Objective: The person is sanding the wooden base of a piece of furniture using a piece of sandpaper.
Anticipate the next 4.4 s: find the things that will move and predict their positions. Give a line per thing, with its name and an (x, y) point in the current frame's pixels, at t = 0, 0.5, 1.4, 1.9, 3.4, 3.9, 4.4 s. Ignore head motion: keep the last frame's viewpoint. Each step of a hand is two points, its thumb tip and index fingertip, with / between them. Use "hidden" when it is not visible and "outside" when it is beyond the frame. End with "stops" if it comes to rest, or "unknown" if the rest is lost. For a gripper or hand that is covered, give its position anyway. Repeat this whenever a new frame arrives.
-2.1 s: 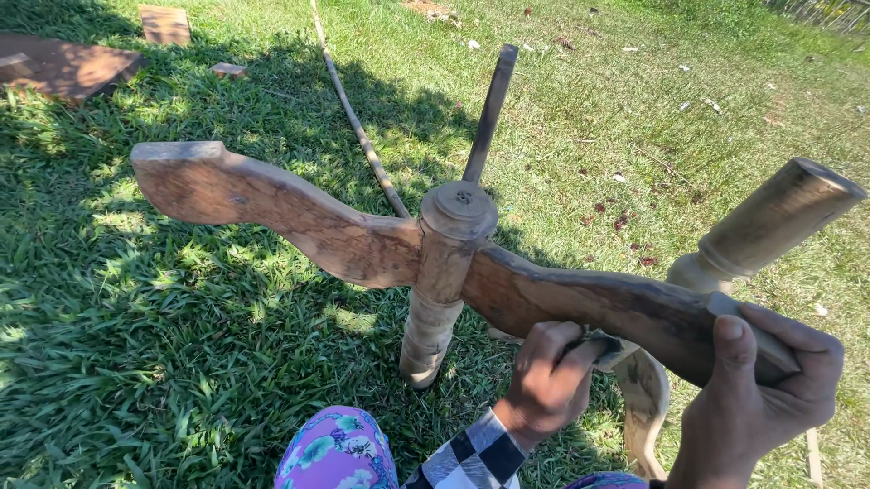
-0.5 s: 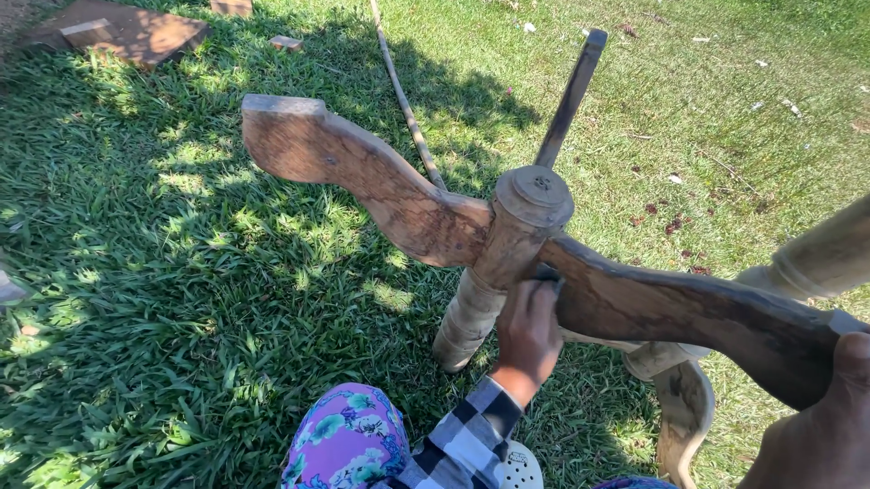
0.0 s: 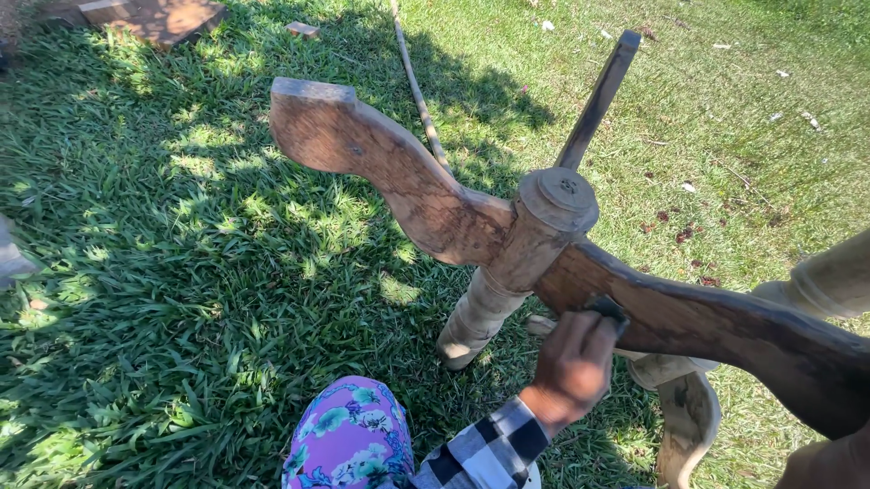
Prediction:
three-legged wooden pedestal base: hidden hidden (571, 251) (612, 277) (579, 239) (583, 238) (589, 234)
small dark piece of sandpaper: (608, 314) (643, 331) (737, 331) (865, 376) (636, 235) (644, 253) (653, 270)
left hand: (600, 328)/(602, 314) (626, 342)/(631, 329) (725, 349)/(731, 336) (828, 399)/(859, 383) (636, 258)/(640, 244) (644, 277)/(650, 266) (641, 289)/(649, 272)

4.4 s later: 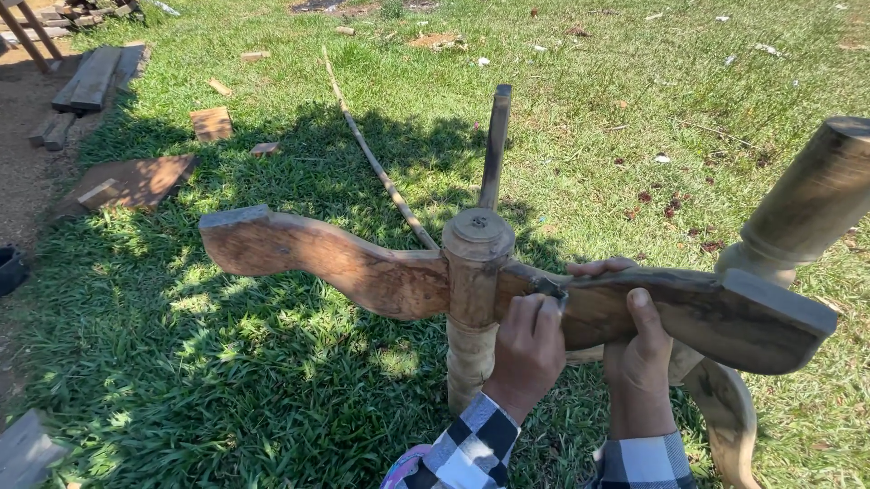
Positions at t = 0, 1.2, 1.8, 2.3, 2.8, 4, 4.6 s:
small dark piece of sandpaper: (549, 291) (573, 315) (507, 287) (565, 304) (526, 284) (500, 279) (502, 294)
left hand: (547, 311)/(544, 294) (571, 337)/(570, 325) (517, 301)/(512, 292) (565, 322)/(561, 313) (531, 307)/(526, 296) (511, 293)/(504, 284) (526, 318)/(523, 310)
right hand: (629, 292)/(608, 263) (638, 296)/(617, 268) (640, 296)/(620, 267) (665, 307)/(644, 259) (662, 306)/(643, 265) stops

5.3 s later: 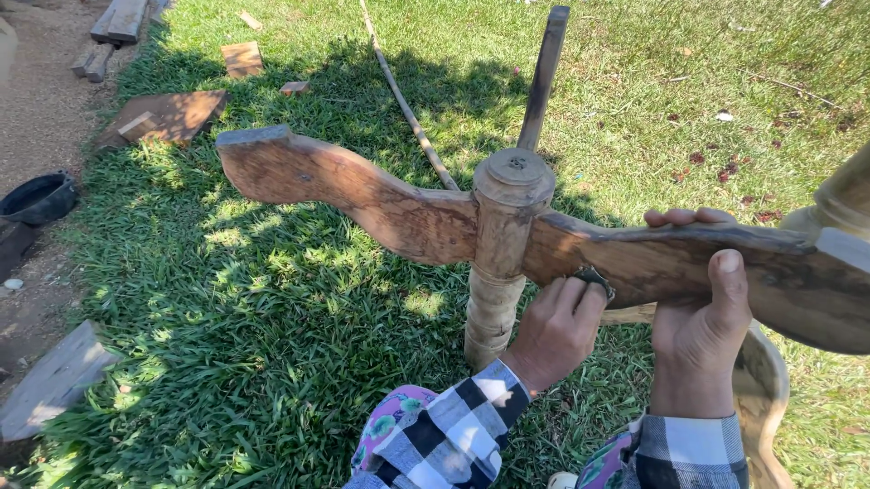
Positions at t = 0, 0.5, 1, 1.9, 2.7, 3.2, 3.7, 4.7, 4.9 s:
three-legged wooden pedestal base: (504, 231) (500, 228) (501, 226) (551, 233) (551, 240) (551, 241) (550, 240) (536, 238) (536, 243)
small dark piece of sandpaper: (594, 280) (578, 272) (510, 238) (523, 223) (505, 219) (488, 217) (489, 213) (469, 197) (473, 244)
left hand: (590, 298)/(585, 284) (583, 297)/(581, 285) (516, 246)/(511, 241) (535, 240)/(527, 242) (519, 242)/(514, 241) (503, 245)/(500, 236) (495, 239)/(497, 229) (482, 217)/(476, 210) (482, 254)/(477, 245)
right hand: (724, 258)/(702, 220) (723, 255)/(702, 220) (713, 248)/(697, 205) (718, 249)/(706, 209) (717, 250)/(710, 209) (724, 250)/(713, 209) (730, 252)/(717, 209) (717, 249)/(705, 208) (718, 250)/(705, 210)

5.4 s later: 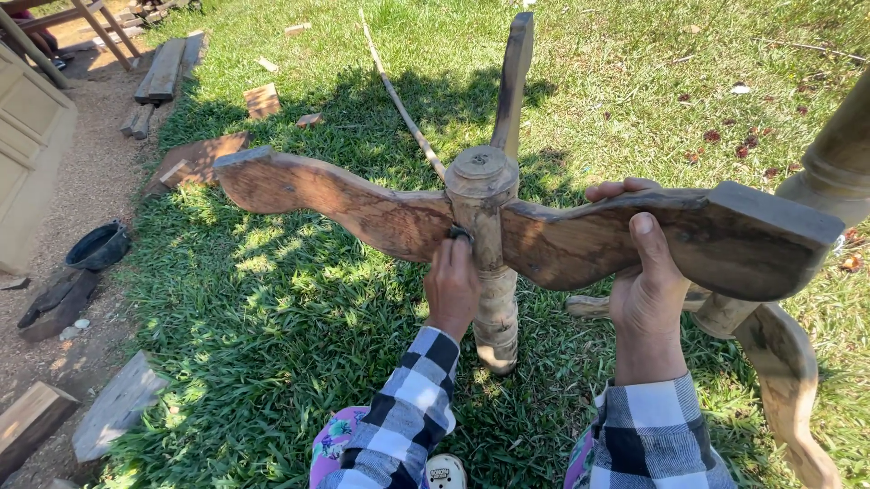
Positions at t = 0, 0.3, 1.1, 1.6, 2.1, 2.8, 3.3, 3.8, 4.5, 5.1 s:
three-legged wooden pedestal base: (483, 225) (486, 223) (484, 223) (480, 225) (478, 227) (472, 229) (465, 226) (465, 227) (467, 227) (480, 220)
small dark piece of sandpaper: (461, 234) (484, 209) (495, 247) (496, 264) (485, 253) (335, 198) (380, 206) (325, 185) (309, 172) (418, 182)
left hand: (462, 252)/(459, 240) (489, 232)/(487, 221) (491, 268)/(496, 253) (491, 284)/(496, 272) (480, 272)/(486, 257) (353, 215)/(343, 206) (378, 229)/(378, 216) (327, 204)/(323, 192) (328, 189)/(323, 178) (424, 204)/(421, 192)

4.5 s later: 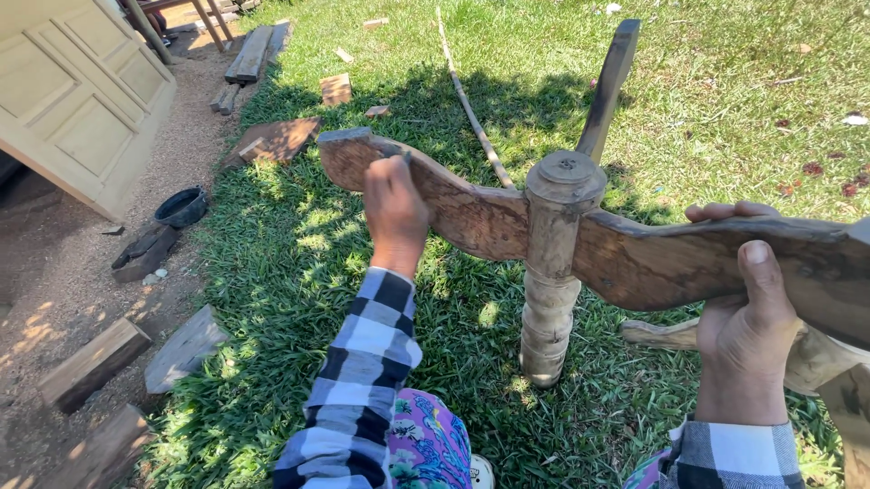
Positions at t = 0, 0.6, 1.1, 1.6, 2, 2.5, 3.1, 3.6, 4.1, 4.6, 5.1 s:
three-legged wooden pedestal base: (555, 232) (572, 227) (573, 230) (574, 228) (573, 230) (568, 229) (575, 228) (569, 232) (560, 227) stops
small dark piece of sandpaper: (400, 159) (503, 181) (528, 218) (531, 209) (460, 197) (426, 185) (424, 164) (433, 177) (441, 181) (478, 205) (507, 235)
left hand: (414, 177)/(412, 166) (505, 204)/(505, 191) (533, 235)/(529, 230) (537, 230)/(532, 222) (471, 212)/(467, 211) (439, 206)/(436, 201) (435, 193)/(433, 187) (442, 197)/(439, 192) (451, 202)/(452, 195) (478, 225)/(479, 218) (499, 249)/(504, 240)
right hand: (742, 255)/(742, 215) (762, 246)/(756, 213) (753, 248)/(747, 214) (760, 247)/(757, 213) (753, 249)/(752, 209) (760, 249)/(755, 214) (766, 253)/(761, 215) (760, 254)/(757, 217) stops

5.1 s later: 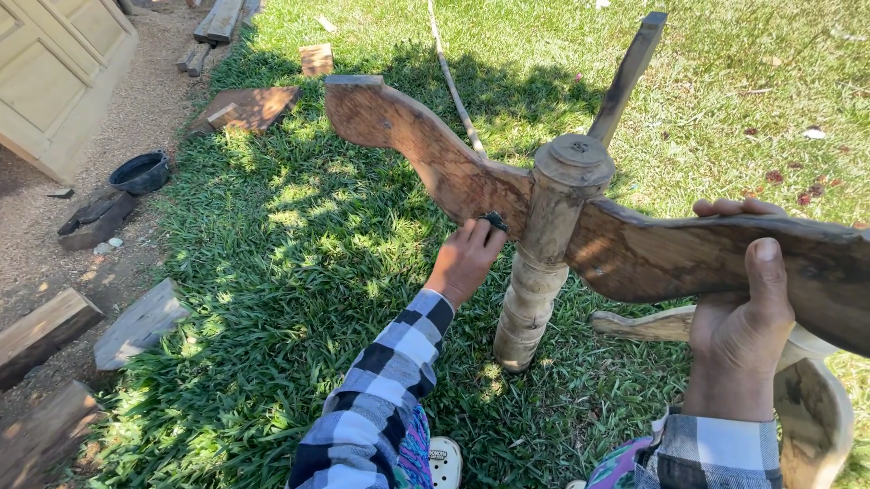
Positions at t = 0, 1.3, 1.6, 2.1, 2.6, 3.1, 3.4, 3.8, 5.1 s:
three-legged wooden pedestal base: (555, 217) (554, 211) (553, 209) (541, 205) (530, 207) stops
small dark piece of sandpaper: (493, 221) (464, 194) (473, 182) (489, 169) (509, 191) (506, 195) (516, 224) (532, 217) (540, 226)
left hand: (485, 236)/(490, 227) (473, 214)/(473, 208) (481, 205)/(477, 197) (501, 188)/(498, 184) (521, 211)/(516, 201) (520, 214)/(514, 203) (527, 251)/(523, 233) (532, 246)/(534, 224) (549, 246)/(547, 238)
right hand: (754, 250)/(749, 210) (747, 247)/(745, 210) (749, 251)/(747, 215) (733, 252)/(731, 214) (723, 257)/(720, 223) (723, 257)/(718, 221) (736, 260)/(732, 221) (720, 269)/(720, 224) (713, 276)/(720, 227)

